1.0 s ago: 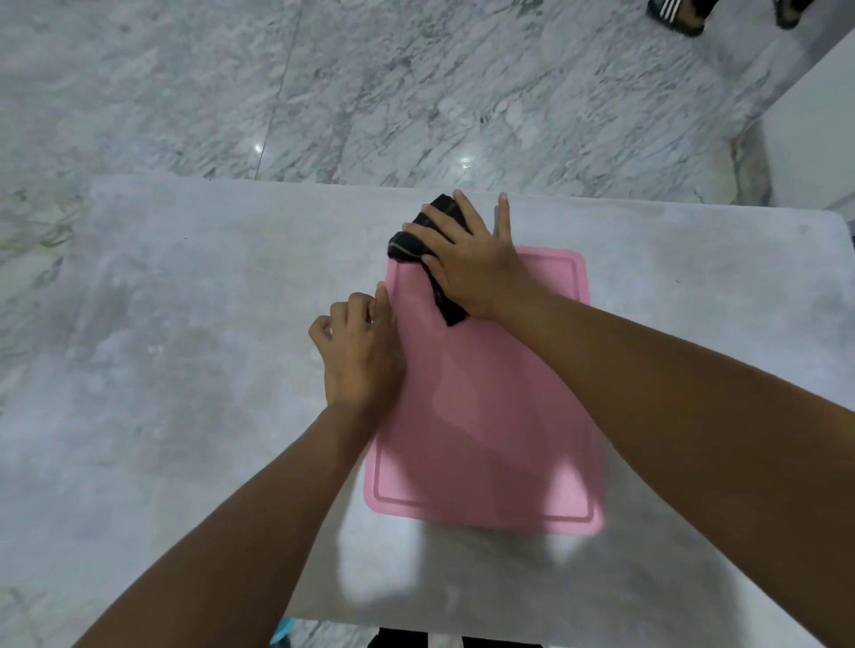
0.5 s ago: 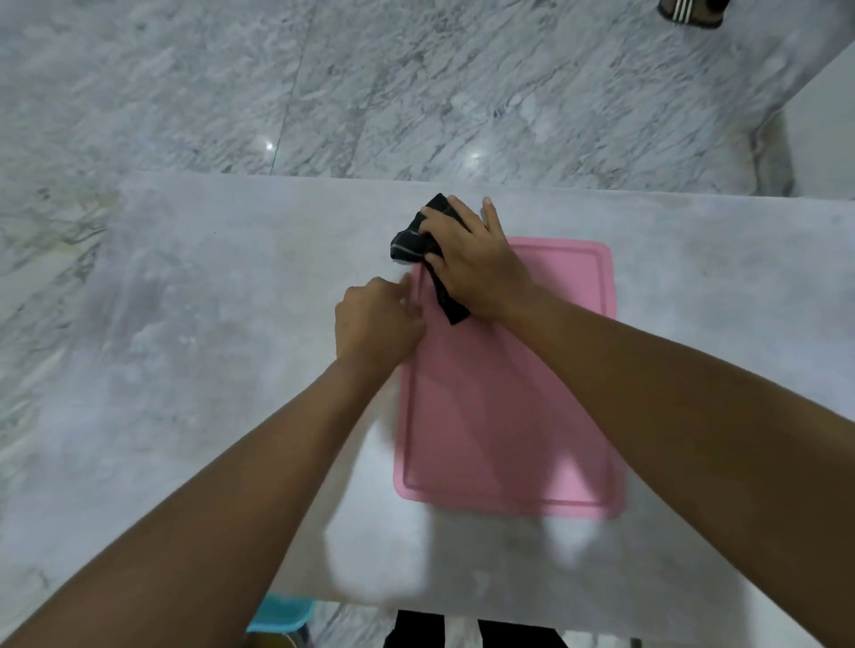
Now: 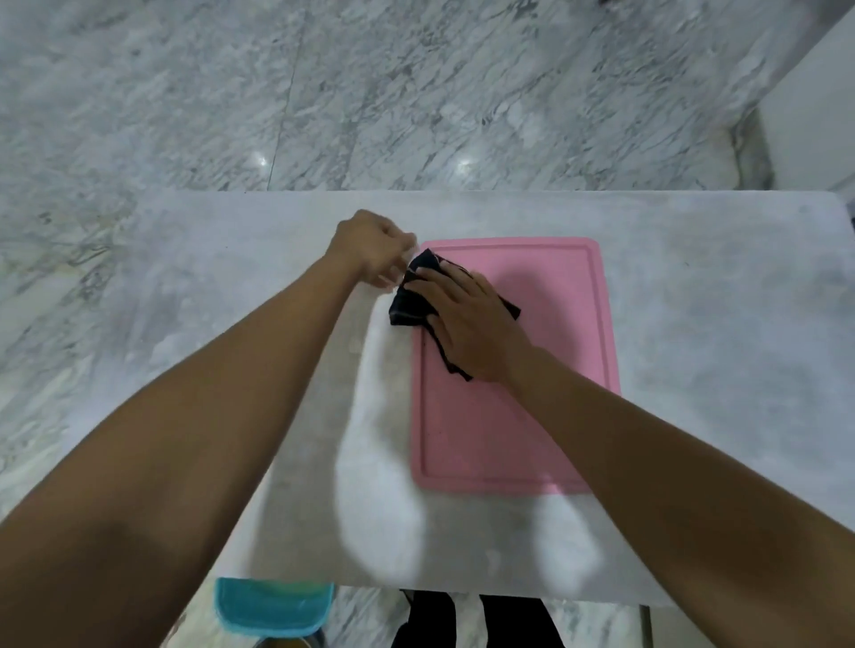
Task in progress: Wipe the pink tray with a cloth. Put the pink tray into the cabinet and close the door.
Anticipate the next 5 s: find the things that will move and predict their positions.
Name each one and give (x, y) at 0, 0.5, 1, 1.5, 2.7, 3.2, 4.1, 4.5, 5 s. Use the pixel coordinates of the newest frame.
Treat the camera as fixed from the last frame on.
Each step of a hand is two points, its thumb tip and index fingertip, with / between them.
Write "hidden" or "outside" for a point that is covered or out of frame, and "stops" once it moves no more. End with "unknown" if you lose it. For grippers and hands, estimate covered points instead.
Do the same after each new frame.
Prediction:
pink tray: (516, 361) (519, 358) (515, 347) (508, 347) (521, 368) (618, 347) hidden hidden hidden
black checked cloth: (441, 307) (438, 343) (438, 402) (494, 462) (767, 389) (767, 389) (767, 389) hidden hidden
left hand: (409, 241)/(404, 253) (432, 243)/(404, 243) (415, 294)/(401, 280) (415, 292)/(404, 281) (429, 347)/(418, 362) (503, 280)/(500, 281) unknown
right hand: (435, 313)/(414, 284) (395, 418)/(403, 332) (391, 476)/(401, 393) (485, 502)/(467, 458) (629, 353)/(636, 356) (785, 377)/(796, 378) unknown

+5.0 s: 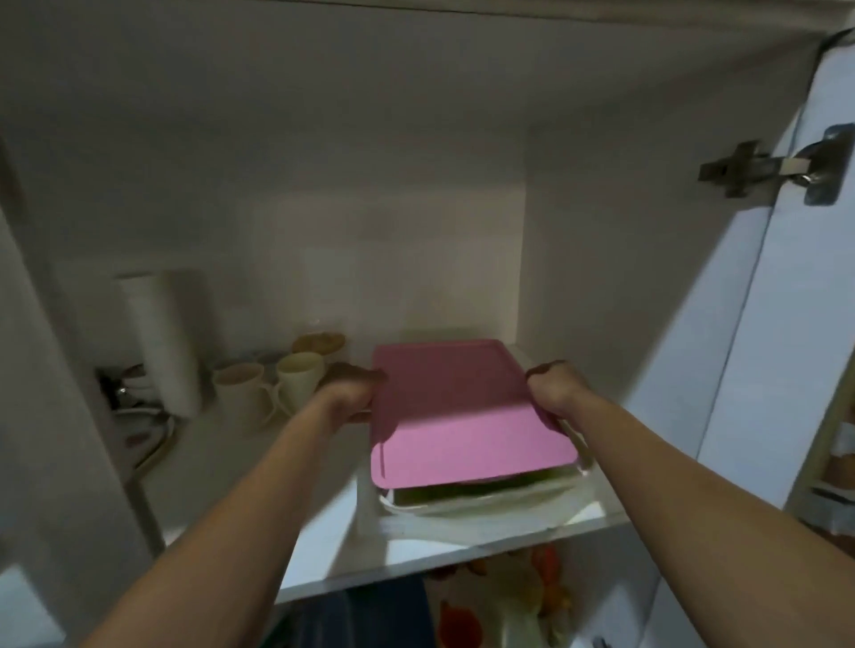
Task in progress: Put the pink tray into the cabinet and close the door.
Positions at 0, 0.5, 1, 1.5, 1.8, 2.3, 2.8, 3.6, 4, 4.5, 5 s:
pink tray: (457, 405) (450, 410) (475, 383) stops
glass-paneled cabinet door: (808, 374) (808, 374) (808, 374) (808, 374) (808, 374) (808, 374) hidden hidden hidden outside (475, 515)
left hand: (382, 379)/(385, 387) (399, 376)/(401, 378) (491, 408)/(492, 403) outside unknown
right hand: (540, 387)/(533, 405) (507, 377)/(507, 370) (623, 440)/(605, 427) outside unknown

